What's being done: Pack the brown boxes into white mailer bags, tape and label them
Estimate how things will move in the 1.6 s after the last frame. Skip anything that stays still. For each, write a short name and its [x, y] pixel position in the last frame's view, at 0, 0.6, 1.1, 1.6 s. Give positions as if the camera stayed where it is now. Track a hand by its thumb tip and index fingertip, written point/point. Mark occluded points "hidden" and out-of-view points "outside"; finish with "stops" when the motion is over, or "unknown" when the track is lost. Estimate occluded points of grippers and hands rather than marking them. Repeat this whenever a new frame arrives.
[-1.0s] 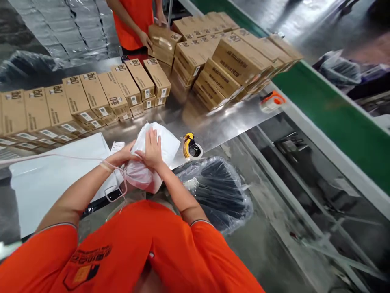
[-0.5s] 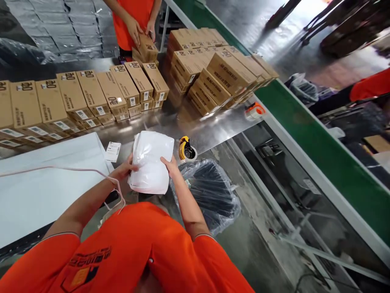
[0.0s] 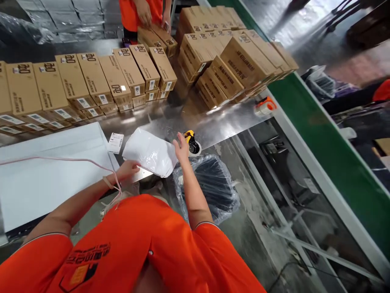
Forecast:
yellow tape dispenser: [192, 143] [192, 145] [193, 152] [184, 176]
right hand: [170, 139]/[175, 131] [177, 153]/[183, 148] [194, 155]/[191, 156] [189, 188]/[190, 186]

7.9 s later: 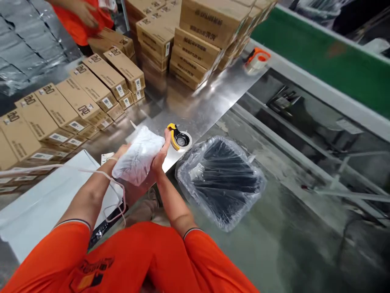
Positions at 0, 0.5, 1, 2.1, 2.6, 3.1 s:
filled white mailer package: [138, 155] [151, 166] [152, 169] [150, 177] stops
white shipping label: [107, 158] [107, 158] [107, 158] [128, 169] [131, 175] [131, 180]
right hand: [164, 143]/[167, 128] [173, 138]/[171, 148] [166, 144]/[167, 144] [141, 156]/[144, 156] [141, 162]/[146, 164] [142, 169]/[149, 167]

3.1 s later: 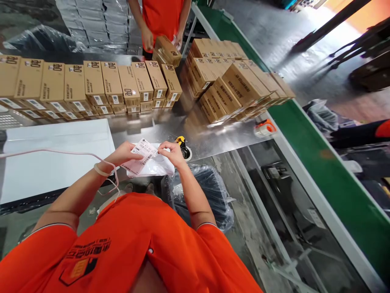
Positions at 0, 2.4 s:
white shipping label: [141, 154] [165, 159]
right hand: [155, 149]/[158, 152] [159, 177]/[161, 183]

